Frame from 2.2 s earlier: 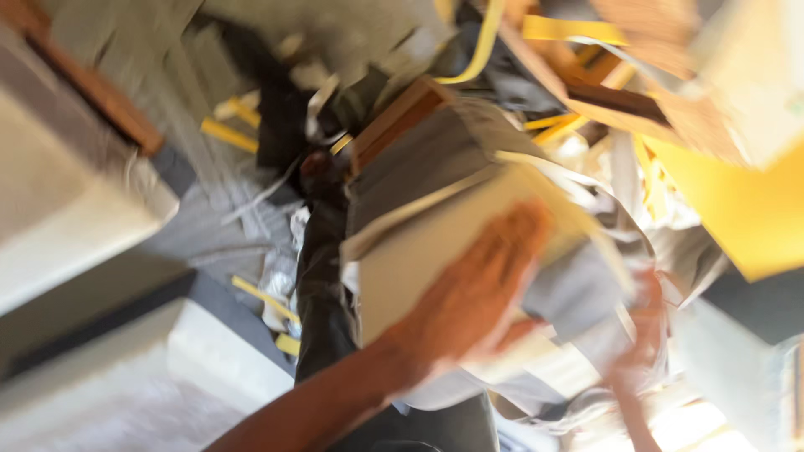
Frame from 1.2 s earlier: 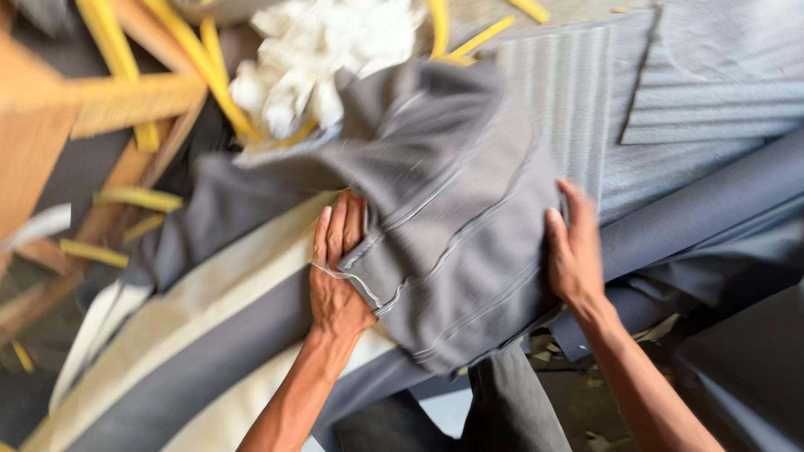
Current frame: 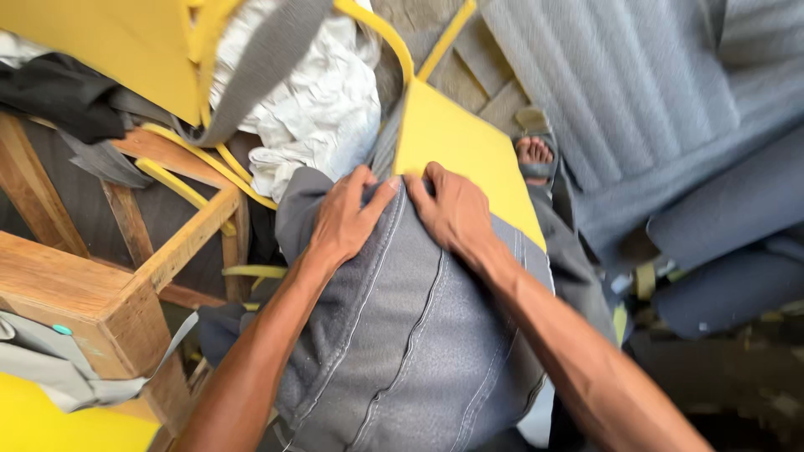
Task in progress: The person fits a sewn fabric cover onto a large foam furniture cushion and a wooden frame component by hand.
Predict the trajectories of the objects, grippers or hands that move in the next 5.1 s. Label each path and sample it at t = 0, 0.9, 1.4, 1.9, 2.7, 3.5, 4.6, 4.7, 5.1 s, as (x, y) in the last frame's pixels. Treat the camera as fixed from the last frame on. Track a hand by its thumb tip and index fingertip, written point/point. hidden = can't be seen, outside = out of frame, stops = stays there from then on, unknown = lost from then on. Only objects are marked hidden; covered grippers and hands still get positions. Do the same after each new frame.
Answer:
grey and cream striped fabric cover: (402, 326) (420, 299) (383, 280) (413, 299) (396, 267) (404, 278) (417, 294) (423, 271) (432, 279)
left hand: (394, 181)/(376, 179) (365, 148)/(352, 168) (372, 132)/(369, 160) (377, 114)/(372, 156) (394, 107)/(389, 133) (384, 105)/(381, 115) (512, 183)/(494, 183) (483, 146)/(472, 149) (499, 113)/(476, 122)
right hand: (409, 167)/(426, 175) (395, 161)/(419, 184) (393, 129)/(406, 154) (390, 164)/(415, 173) (415, 131)/(434, 153) (428, 124)/(429, 103) (521, 208)/(506, 236) (527, 198)/(514, 228) (585, 147)/(565, 165)

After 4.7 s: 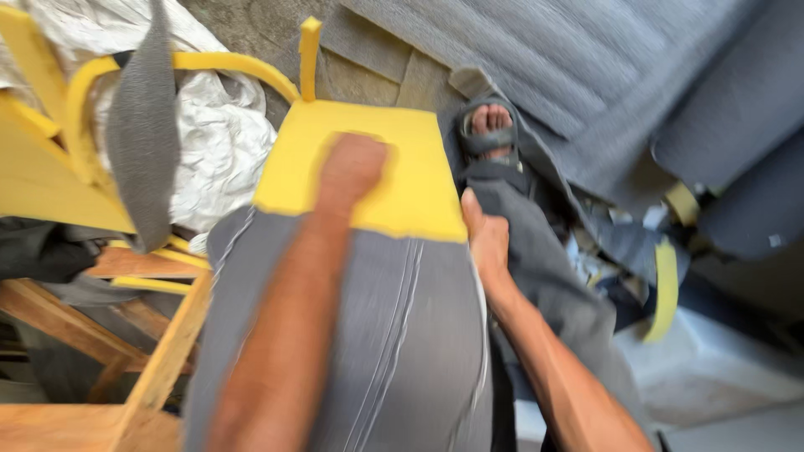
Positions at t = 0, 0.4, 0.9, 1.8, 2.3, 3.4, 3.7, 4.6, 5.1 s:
grey and cream striped fabric cover: (352, 345) (365, 349) (335, 375) (329, 386) (325, 388) (319, 379) (305, 379) (302, 375) (318, 361)
left hand: (387, 158)/(380, 164) (380, 119)/(363, 138) (356, 297)/(352, 287) (448, 231)/(417, 235) (460, 242)/(419, 243) (419, 208)/(397, 216) (406, 184)/(394, 193) (412, 185)/(389, 200) (425, 169)/(405, 179)
right hand: (462, 195)/(464, 231) (494, 117)/(484, 145) (459, 265)/(448, 281) (460, 204)/(450, 246) (460, 222)/(442, 234) (434, 194)/(436, 228) (427, 188)/(434, 216) (423, 183)/(428, 217) outside/(482, 371)

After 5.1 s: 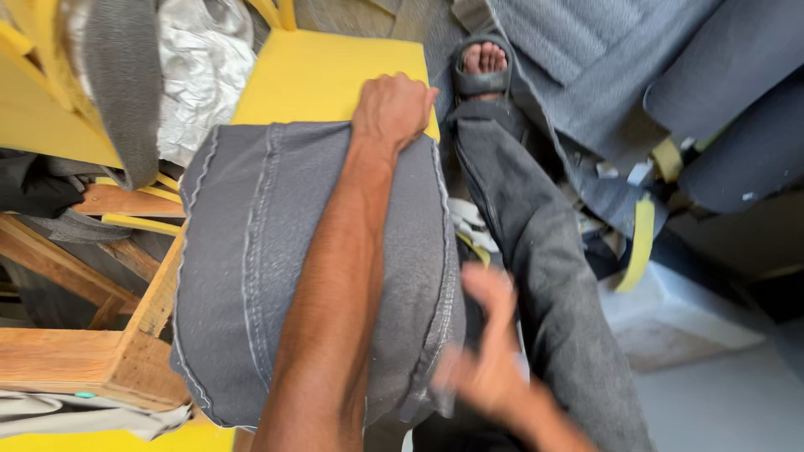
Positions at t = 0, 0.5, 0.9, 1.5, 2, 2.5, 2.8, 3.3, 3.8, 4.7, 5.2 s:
grey and cream striped fabric cover: (320, 276) (332, 350) (337, 327) (327, 301) (280, 358) (276, 413) (275, 408) (297, 382) (305, 361) (304, 355) (374, 316)
left hand: (436, 92)/(414, 103) (325, 427)/(289, 367) (249, 350)/(220, 333) (230, 137)/(229, 131) (290, 403)/(227, 379) (234, 373)/(224, 344) (237, 336)/(254, 300) (276, 298)/(275, 253) (272, 242)/(259, 245) (286, 230)/(284, 228) (275, 230)/(275, 230)
right hand: (430, 362)/(475, 279) (442, 285)/(439, 244) (452, 195)/(462, 177) (393, 218)/(407, 174) (406, 185)/(415, 147) (362, 364)/(358, 331) (272, 365)/(247, 343) (263, 389)/(238, 360) (273, 384)/(250, 351) (241, 384)/(246, 381) (321, 437)/(352, 419)

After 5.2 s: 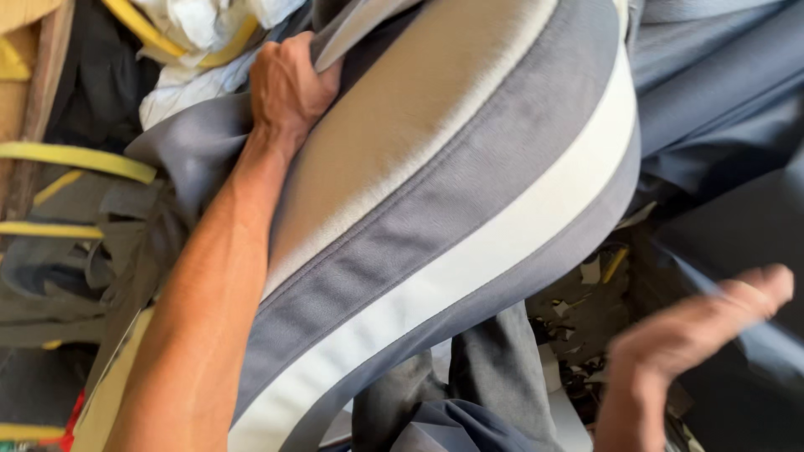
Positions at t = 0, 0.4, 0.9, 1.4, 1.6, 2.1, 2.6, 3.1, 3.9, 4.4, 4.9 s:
grey and cream striped fabric cover: (396, 213) (419, 196) (410, 186) (329, 217) (312, 262) (277, 276) (269, 279) (309, 269) (362, 228) (357, 175) (368, 122)
left hand: (341, 45)/(318, 51) (327, 43)/(313, 40) (317, 51)/(306, 52) (348, 37)/(314, 28) (384, 260)/(365, 217) (359, 306)/(307, 268) (330, 276)/(229, 235) (508, 167)/(445, 99) (495, 19)/outside outside outside
right hand: (561, 232)/(649, 193) (403, 212)/(472, 158) (513, 240)/(591, 204) (353, 178)/(478, 78) (374, 164)/(480, 63) (446, 242)/(521, 168) (403, 185)/(441, 37) (441, 40)/(425, 6) outside outside outside

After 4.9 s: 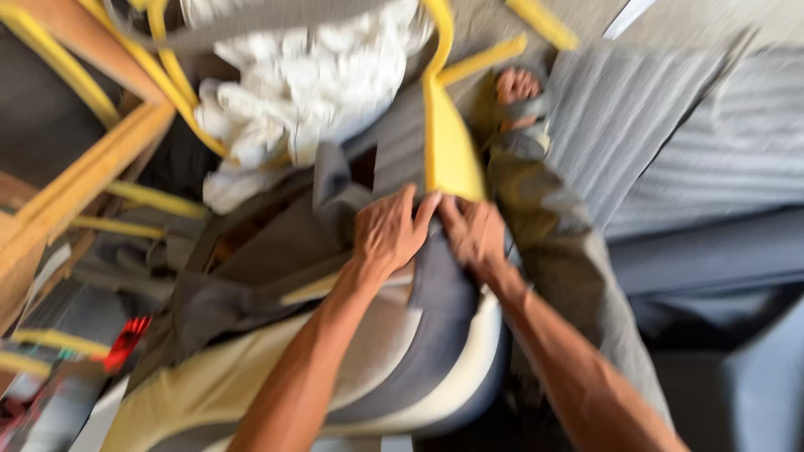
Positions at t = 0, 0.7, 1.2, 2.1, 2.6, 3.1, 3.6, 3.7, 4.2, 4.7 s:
grey and cream striped fabric cover: (320, 326) (341, 295) (339, 306) (305, 334) (332, 338) (366, 287) (356, 297) (354, 294) (349, 286) (362, 287)
left hand: (439, 195)/(414, 197) (427, 118)/(419, 139) (425, 131)/(411, 154) (370, 262)/(380, 256) (392, 236)/(389, 205) (438, 107)/(425, 133) (443, 157)/(415, 174) (448, 147)/(424, 160) (428, 111)/(415, 130) (450, 143)/(417, 155)
right hand: (441, 199)/(442, 197) (457, 139)/(470, 165) (429, 222)/(463, 182) (485, 239)/(483, 236) (468, 191)/(469, 187) (451, 117)/(464, 149) (451, 152)/(466, 189) (452, 146)/(460, 178) (469, 162)/(463, 132) (466, 133)/(475, 168)

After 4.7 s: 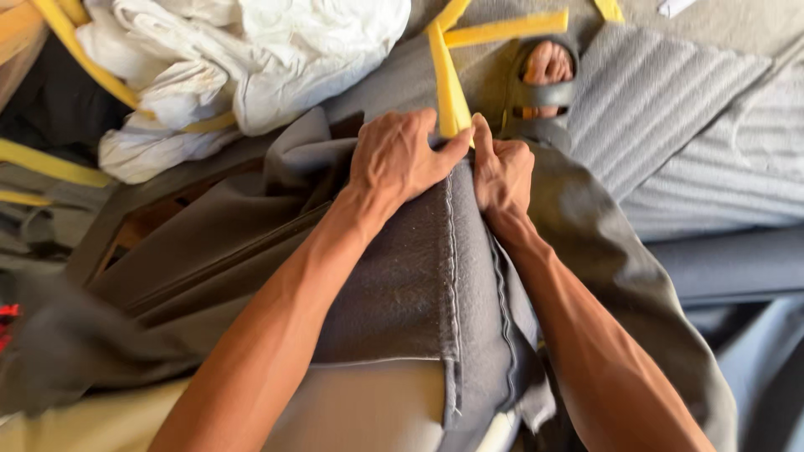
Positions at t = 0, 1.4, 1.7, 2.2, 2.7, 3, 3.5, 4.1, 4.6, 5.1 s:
grey and cream striped fabric cover: (327, 314) (323, 346) (295, 337) (247, 412) (330, 306) (347, 334) (275, 275) (367, 303) (348, 261) (370, 249)
left hand: (466, 136)/(417, 146) (447, 105)/(412, 113) outside outside outside (510, 303)/(504, 272) (487, 230)/(473, 214) (485, 240)/(468, 206) (480, 178)/(459, 166) (482, 197)/(458, 183)
right hand: (480, 123)/(480, 168) (519, 236)/(510, 221) (542, 288)/(519, 237) (568, 341)/(542, 310) (492, 271)/(457, 252) (458, 258)/(432, 251) (425, 197)/(406, 202) (469, 231)/(432, 240) (453, 190)/(419, 201) (464, 198)/(432, 212)

